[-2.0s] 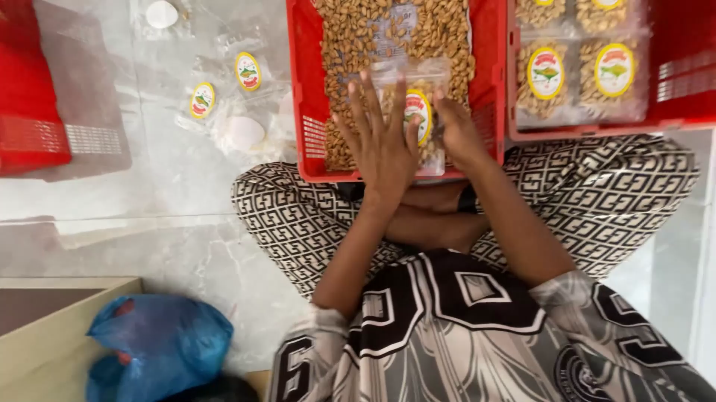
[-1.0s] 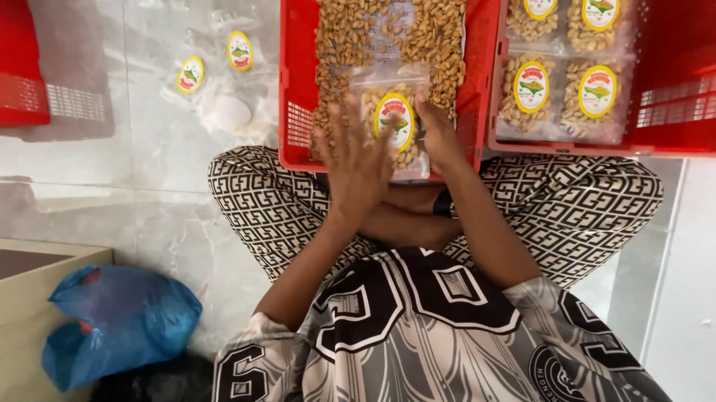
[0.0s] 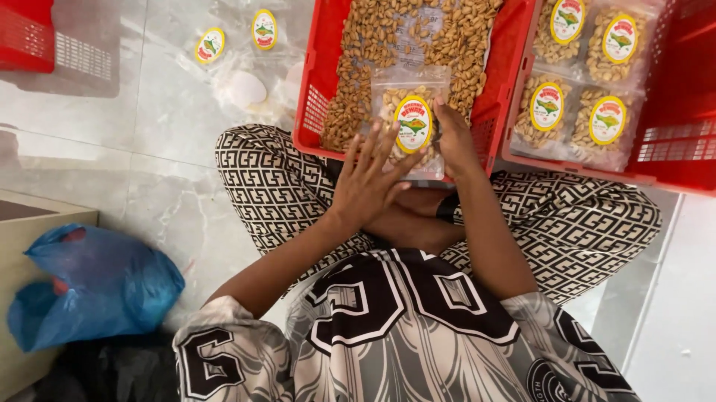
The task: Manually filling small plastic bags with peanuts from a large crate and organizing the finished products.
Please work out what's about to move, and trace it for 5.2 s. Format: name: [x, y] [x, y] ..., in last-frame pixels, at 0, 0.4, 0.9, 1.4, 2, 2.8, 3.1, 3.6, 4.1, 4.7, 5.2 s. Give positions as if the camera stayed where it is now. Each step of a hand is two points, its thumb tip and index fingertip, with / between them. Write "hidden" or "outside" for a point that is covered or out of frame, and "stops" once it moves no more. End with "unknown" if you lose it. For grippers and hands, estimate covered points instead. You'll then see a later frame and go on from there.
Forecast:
peanut-filled plastic bag with yellow label: [411, 122] [412, 121] [410, 123] [408, 125] [409, 126] [412, 124] [412, 124] [416, 124] [426, 111] [394, 103] [427, 120]
left hand: [414, 184]/[426, 151] [420, 176]/[431, 141] [411, 147]/[416, 106] [411, 149]/[399, 98] [406, 174]/[401, 125] [416, 165]/[406, 117] [443, 177]/[435, 127] [439, 154]/[424, 102] [438, 186]/[441, 127] [370, 121]/[375, 108] [411, 138]/[408, 125]
right hand: [434, 96]/[420, 115] [436, 101]/[420, 118] [435, 101]/[419, 114] [435, 106]/[418, 118] [433, 101]/[416, 116] [435, 100]/[425, 107] [439, 102]/[424, 120] [438, 98]/[420, 116] [469, 93]/[440, 86] [477, 95]/[469, 99] [422, 122]/[434, 99]

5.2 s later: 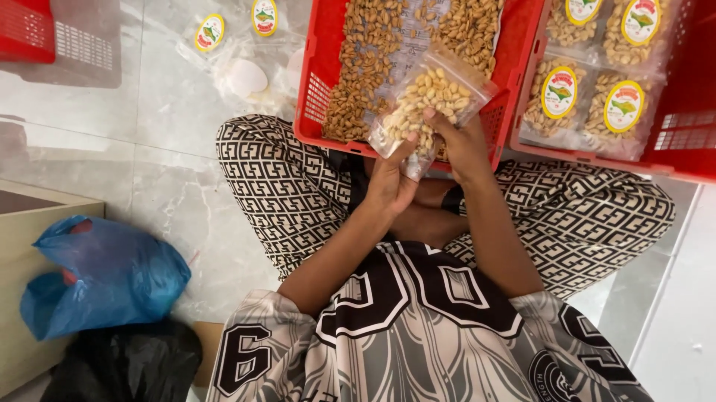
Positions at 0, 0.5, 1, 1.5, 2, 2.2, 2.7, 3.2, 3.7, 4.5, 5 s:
peanut-filled plastic bag with yellow label: [431, 108] [459, 120] [435, 131] [435, 127] [434, 113] [439, 115] [434, 125] [437, 121] [438, 108] [446, 110] [443, 117]
left hand: [415, 128]/[411, 113] [424, 144]/[439, 141] [440, 122]/[429, 111] [444, 107]/[441, 101] [438, 95]/[434, 95] [443, 104]/[438, 97] [440, 107]/[436, 101] [430, 94]/[433, 102] [432, 102]/[429, 91] [439, 123]/[442, 92] [436, 113]/[444, 107]
right hand: [425, 111]/[438, 86] [454, 102]/[461, 87] [447, 104]/[443, 100] [441, 100]/[437, 108] [453, 87]/[445, 92] [456, 89]/[454, 87] [447, 94]/[445, 96] [453, 93]/[449, 91] [448, 97]/[439, 108] [444, 106]/[442, 94] [450, 107]/[446, 96]

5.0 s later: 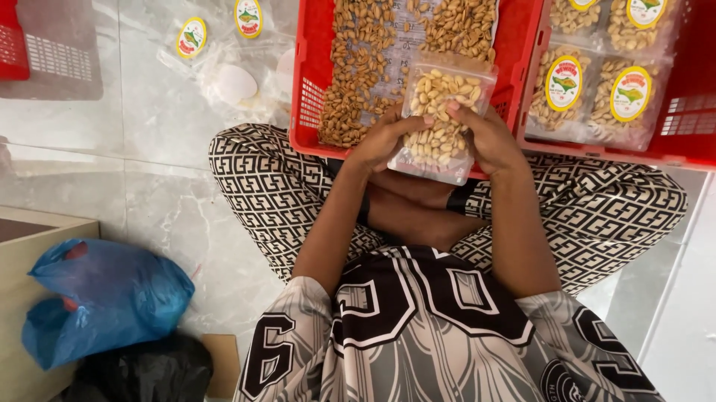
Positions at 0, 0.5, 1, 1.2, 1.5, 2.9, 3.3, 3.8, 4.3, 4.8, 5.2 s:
peanut-filled plastic bag with yellow label: [442, 117] [434, 92] [437, 85] [444, 83] [444, 76] [459, 64] [455, 84] [440, 111] [437, 126] [442, 117] [423, 101]
left hand: [435, 115]/[443, 107] [424, 94]/[427, 86] [436, 109]/[427, 83] [442, 110]/[433, 93] [452, 120]/[446, 97] [442, 112]/[445, 82] [446, 113]/[428, 65] [423, 120]/[418, 126] [446, 127]/[441, 127] [442, 141]/[440, 133] [441, 119]/[434, 120]
right hand: [449, 106]/[444, 93] [441, 104]/[435, 109] [442, 114]/[439, 89] [443, 114]/[448, 79] [447, 103]/[447, 84] [463, 90]/[448, 68] [462, 89]/[453, 92] [446, 101]/[436, 108] [442, 100]/[438, 117] [463, 88]/[444, 100] [437, 101]/[433, 117]

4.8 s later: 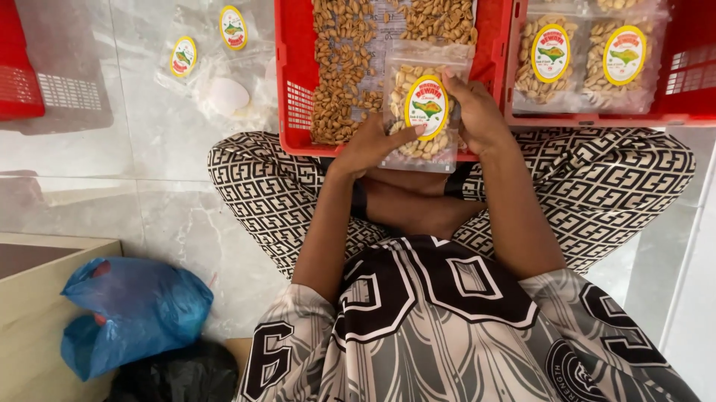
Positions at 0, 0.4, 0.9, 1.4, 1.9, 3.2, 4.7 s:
peanut-filled plastic bag with yellow label: [425, 106] [404, 91] [397, 83] [397, 73] [394, 85] [409, 90] [678, 17]
left hand: [426, 129]/[426, 122] [420, 108]/[416, 110] [415, 107]/[412, 108] [415, 125]/[421, 108] [391, 89]/[396, 95] [380, 85]/[382, 106] [393, 102]/[414, 98]
right hand: [442, 74]/[428, 89] [418, 91]/[416, 107] [412, 109]/[410, 95] [437, 81]/[429, 91] [419, 101]/[413, 100] [424, 77]/[411, 98] outside/[687, 17]

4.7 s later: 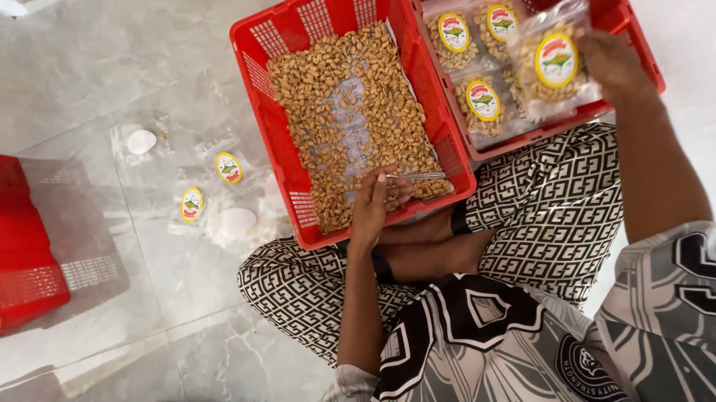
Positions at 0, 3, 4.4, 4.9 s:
peanut-filled plastic bag with yellow label: [553, 61] [540, 96] stops
empty clear plastic bag with oval label: [236, 221] [242, 170] [383, 162] [386, 162]
left hand: [383, 176]/[398, 167] [238, 196]/[240, 199] [388, 190]/[382, 172] [393, 193]/[385, 174]

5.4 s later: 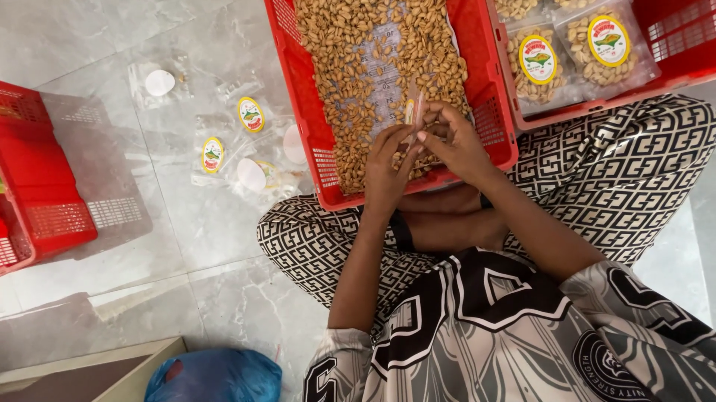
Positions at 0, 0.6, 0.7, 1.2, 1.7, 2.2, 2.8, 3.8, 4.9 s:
empty clear plastic bag with oval label: [414, 111] [413, 111] [413, 111] [415, 114] [403, 122] [391, 117] [406, 120] [396, 135] [401, 144]
left hand: [419, 146]/[415, 124] [421, 146]/[416, 127] [420, 146]/[415, 126] [415, 145]/[413, 132] [391, 149]/[386, 155] [404, 151]/[400, 162] [404, 161]/[408, 116] [416, 147]/[388, 113] [426, 152]/[397, 119]
right hand: [421, 133]/[420, 109] [423, 128]/[418, 110] [422, 128]/[417, 109] [418, 140]/[419, 136] [424, 137]/[428, 139] [411, 147]/[412, 144] [419, 141]/[412, 129] [434, 126]/[427, 117] [419, 42]/[394, 9]

